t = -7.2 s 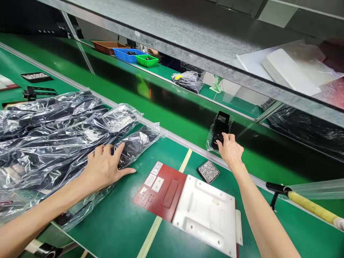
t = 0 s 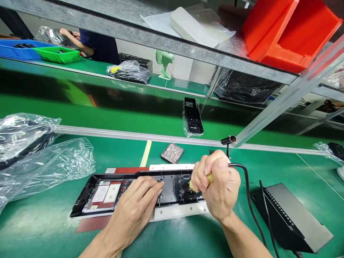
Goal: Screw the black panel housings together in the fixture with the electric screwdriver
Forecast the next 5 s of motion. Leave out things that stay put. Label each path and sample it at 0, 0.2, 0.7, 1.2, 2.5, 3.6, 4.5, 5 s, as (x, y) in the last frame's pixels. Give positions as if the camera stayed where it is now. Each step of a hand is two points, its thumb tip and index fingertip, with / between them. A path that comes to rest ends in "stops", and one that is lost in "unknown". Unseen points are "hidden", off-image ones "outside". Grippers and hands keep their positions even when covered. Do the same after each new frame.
yellow-handled corded electric screwdriver: (207, 179) (203, 178) (198, 187) (195, 183) (194, 182) stops
left hand: (156, 193)/(166, 184) (154, 192)/(164, 182) (156, 183)/(164, 179) unknown
right hand: (219, 155)/(211, 176) (211, 157)/(205, 175) (205, 162)/(200, 180) (205, 162)/(198, 177) (204, 160)/(199, 173) stops

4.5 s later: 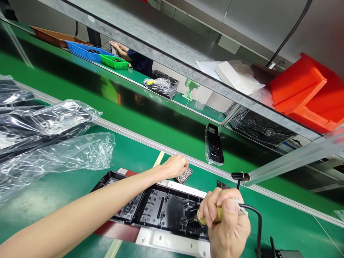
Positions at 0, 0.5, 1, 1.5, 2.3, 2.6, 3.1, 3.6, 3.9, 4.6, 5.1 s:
left hand: (189, 169)/(186, 168) (191, 172)/(188, 170) (188, 165)/(185, 171) (171, 193)/(171, 198) (159, 215)/(163, 221) (155, 216)/(166, 217) (161, 205)/(169, 205) (181, 168)/(180, 173) (184, 170)/(184, 174) (175, 175)/(175, 179) (169, 194)/(168, 200)

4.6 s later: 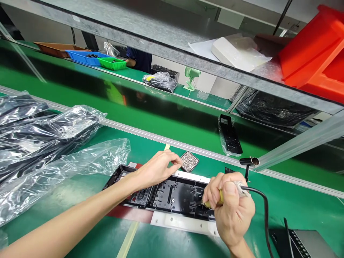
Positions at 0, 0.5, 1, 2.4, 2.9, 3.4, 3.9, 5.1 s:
yellow-handled corded electric screwdriver: (220, 197) (220, 197) (219, 196) (222, 198) (225, 194) (224, 191) stops
left hand: (180, 164)/(181, 168) (176, 182)/(176, 188) (178, 184)/(176, 190) (208, 171)/(210, 179) (220, 173)/(234, 193) (223, 166)/(236, 184) (216, 166)/(217, 187) (223, 165)/(224, 189)
right hand: (227, 180)/(223, 192) (226, 181)/(223, 193) (227, 179)/(222, 192) (225, 180)/(217, 194) (223, 181)/(213, 190) (217, 180)/(210, 185) (215, 182)/(210, 188) (219, 183)/(206, 172)

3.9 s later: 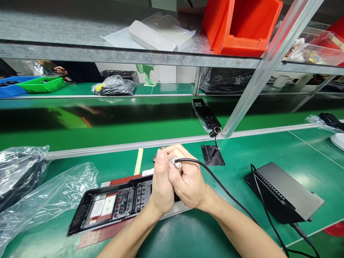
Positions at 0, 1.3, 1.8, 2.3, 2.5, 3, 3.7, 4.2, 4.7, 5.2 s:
right hand: (164, 164)/(161, 171) (164, 164)/(154, 160) (164, 165)/(154, 161) (166, 166)/(156, 165) stops

